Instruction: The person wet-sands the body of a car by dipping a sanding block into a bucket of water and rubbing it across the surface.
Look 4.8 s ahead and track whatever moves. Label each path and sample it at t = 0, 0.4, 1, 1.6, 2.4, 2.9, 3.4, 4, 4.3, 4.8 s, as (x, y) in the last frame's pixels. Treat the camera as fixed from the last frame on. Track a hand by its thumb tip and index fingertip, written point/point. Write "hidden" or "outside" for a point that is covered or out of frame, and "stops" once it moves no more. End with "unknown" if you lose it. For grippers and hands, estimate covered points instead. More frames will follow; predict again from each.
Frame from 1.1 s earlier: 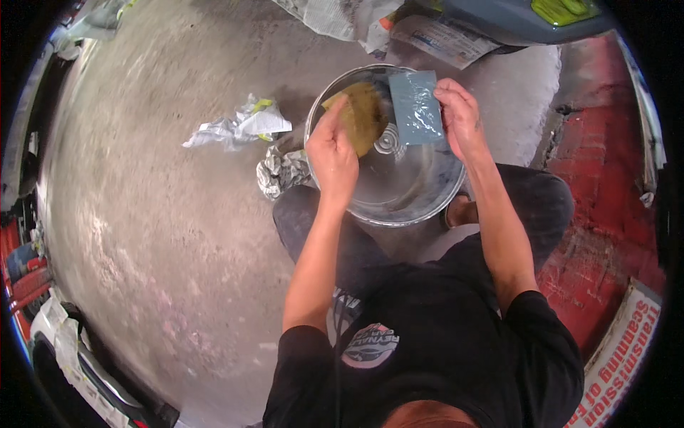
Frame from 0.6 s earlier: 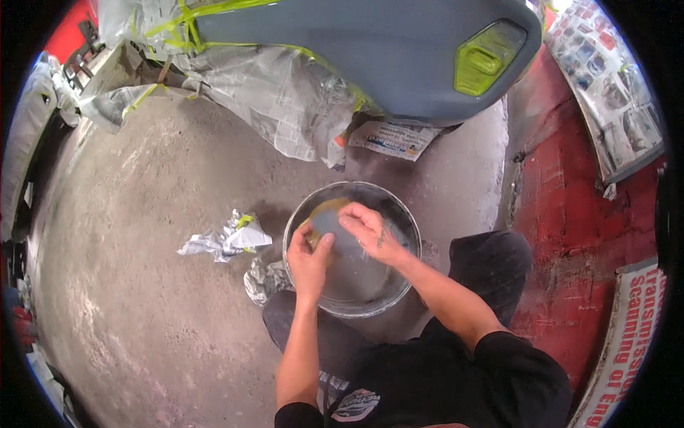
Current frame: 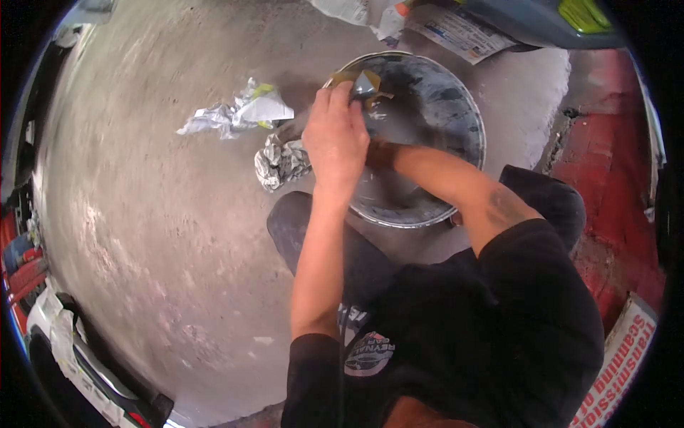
blue-grey sanding block: (364, 86) (367, 88) (363, 109) (369, 112) hidden hidden (384, 84) hidden hidden hidden
yellow sandpaper sheet: (348, 83) (347, 79) (350, 104) hidden hidden (402, 119) (410, 107) (407, 107) (399, 132) (401, 146)
yellow sandpaper sheet: hidden hidden hidden (428, 120) (419, 107) (428, 114) (428, 110) (429, 111) (431, 118) (436, 149)
left hand: (355, 103)/(347, 83) (356, 108)/(352, 82) (356, 124)/(357, 104) (361, 127)/(353, 103) (387, 107)/(381, 99) (404, 120)/(395, 98) (394, 111)/(403, 104) (387, 104)/(366, 81) (385, 115)/(377, 88) (393, 112)/(392, 95)
right hand: (375, 167)/(373, 155) (381, 150)/(379, 140) (378, 150)/(374, 143) (440, 107)/(418, 85) (446, 94)/(440, 83) (433, 102)/(429, 82) (416, 124)/(413, 90) (414, 122)/(414, 101) (432, 109)/(429, 100) (427, 116)/(405, 85)

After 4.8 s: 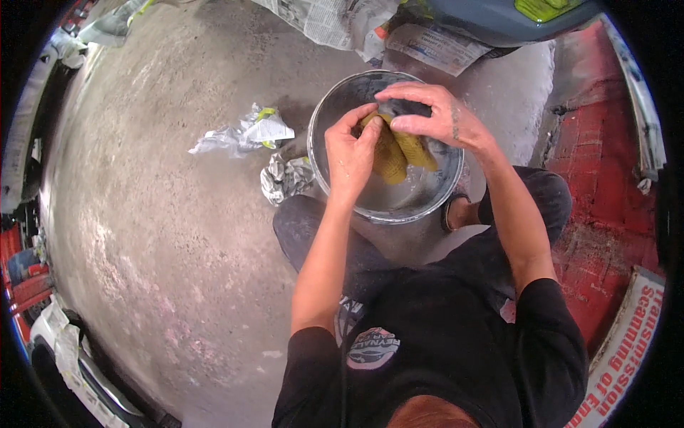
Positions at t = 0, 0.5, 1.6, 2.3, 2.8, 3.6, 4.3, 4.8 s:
yellow sandpaper sheet: (386, 150) (389, 146) (393, 145) (327, 111) (346, 101) hidden hidden hidden
yellow sandpaper sheet: (415, 148) (428, 141) (419, 119) (461, 89) (392, 105) (402, 121) (392, 132) (390, 145)
left hand: (376, 121)/(375, 107) (376, 120)/(378, 118) (370, 113)/(365, 110) (307, 115)/(304, 110) (351, 105)/(356, 92) (385, 131)/(372, 94) (383, 138)/(364, 113) (364, 138)/(349, 129)
right hand: (403, 120)/(383, 97) (400, 103)/(396, 100) (408, 96)/(409, 92) (481, 76)/(479, 74) (412, 88)/(410, 87) (404, 109)/(393, 92) (411, 117)/(411, 105) (418, 131)/(414, 120)

